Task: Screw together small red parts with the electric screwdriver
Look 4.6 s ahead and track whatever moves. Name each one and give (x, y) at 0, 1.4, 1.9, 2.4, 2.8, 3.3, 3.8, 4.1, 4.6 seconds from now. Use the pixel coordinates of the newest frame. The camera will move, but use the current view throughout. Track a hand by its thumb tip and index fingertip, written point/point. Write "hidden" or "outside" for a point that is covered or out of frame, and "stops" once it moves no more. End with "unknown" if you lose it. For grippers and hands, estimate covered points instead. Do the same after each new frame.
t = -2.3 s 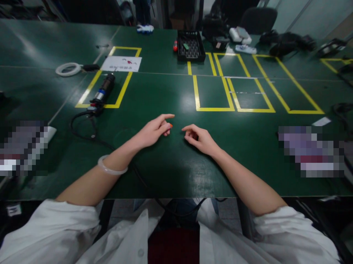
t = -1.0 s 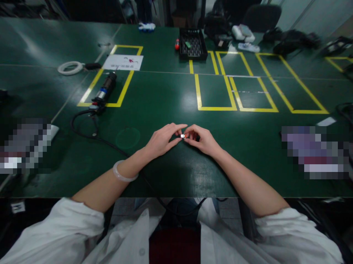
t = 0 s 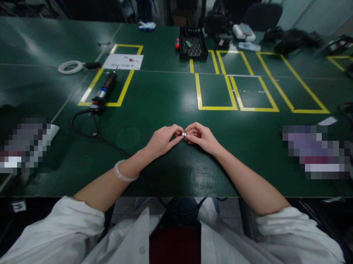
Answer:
black and blue corded electric screwdriver: (105, 90) (104, 90) (133, 98) (176, 110) (187, 114) (188, 115) (186, 111) (146, 98) (101, 87)
small red and silver part: (183, 134) (183, 135) (182, 135) (186, 131) (185, 131) (185, 131) (180, 128) (142, 114) (100, 101)
left hand: (183, 137)/(182, 134) (110, 107)/(97, 102) unknown
right hand: (185, 137)/(186, 133) (186, 138)/(186, 134) (185, 137)/(185, 134) (187, 133)/(190, 131) (188, 134)/(189, 134) stops

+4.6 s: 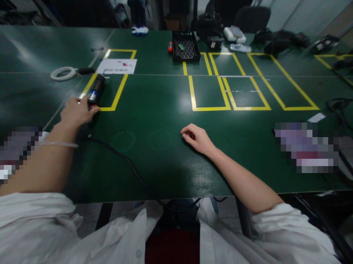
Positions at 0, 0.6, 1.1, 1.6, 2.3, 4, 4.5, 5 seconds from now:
black and blue corded electric screwdriver: (94, 92) (93, 93) (90, 94) (90, 94) (90, 94) (90, 94) (91, 93) (125, 102)
small red and silver part: (93, 106) (134, 120) (175, 133) (178, 135) stops

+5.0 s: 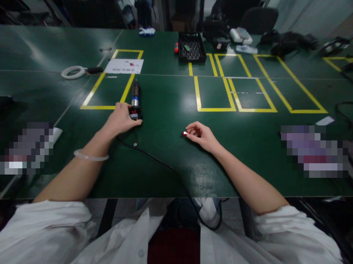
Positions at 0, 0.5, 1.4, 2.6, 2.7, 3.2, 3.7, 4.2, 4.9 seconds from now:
black and blue corded electric screwdriver: (135, 100) (180, 114) (186, 116) (117, 94) (113, 93) stops
small red and silver part: (184, 133) (187, 131) (186, 133) (115, 108) (110, 106) (104, 103) (173, 125) (185, 134) (185, 135)
left hand: (146, 124)/(136, 110) (180, 140)/(177, 121) (189, 137)/(181, 121) unknown

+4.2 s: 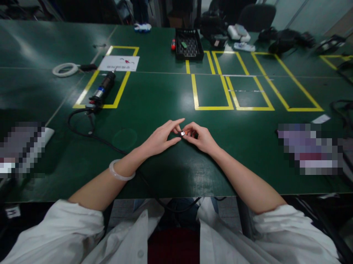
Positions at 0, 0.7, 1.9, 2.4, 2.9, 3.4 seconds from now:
black and blue corded electric screwdriver: (103, 89) (103, 89) (103, 89) (116, 94) (127, 97) (175, 114)
left hand: (181, 139)/(186, 121) (182, 138)/(184, 132) (141, 110)/(132, 96) unknown

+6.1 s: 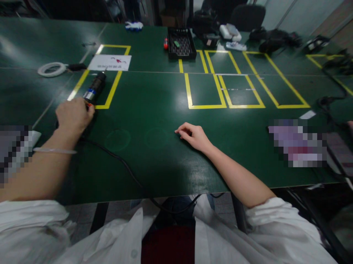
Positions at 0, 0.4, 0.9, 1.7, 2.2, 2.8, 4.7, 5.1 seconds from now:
black and blue corded electric screwdriver: (93, 90) (91, 90) (91, 90) (91, 90) (91, 90) (91, 90) (113, 96) (156, 107)
small red and silver part: (95, 106) (110, 99) (174, 135) (175, 132) stops
right hand: (179, 132)/(178, 134) (179, 133)/(177, 134) (175, 139)/(173, 133) (177, 135)/(176, 131) (176, 134)/(176, 130) (175, 135)/(177, 129) (176, 134)/(176, 130) (177, 132)/(178, 130)

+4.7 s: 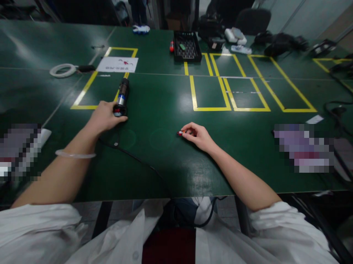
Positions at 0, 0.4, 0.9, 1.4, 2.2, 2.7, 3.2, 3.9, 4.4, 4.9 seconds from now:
black and blue corded electric screwdriver: (122, 98) (164, 109) (181, 116) (183, 116) (136, 103) (96, 93) stops
small red and silver part: (180, 133) (181, 131) (180, 134) (179, 133) (129, 120) (93, 106) (91, 101) (180, 137) stops
left hand: (129, 118)/(119, 108) (165, 131)/(160, 115) (179, 139)/(178, 123) (182, 136)/(178, 119) (136, 120)/(127, 107) (102, 110)/(88, 100) (99, 101)/(94, 99) (180, 137)/(185, 124) (178, 138)/(184, 123) (179, 138)/(182, 129)

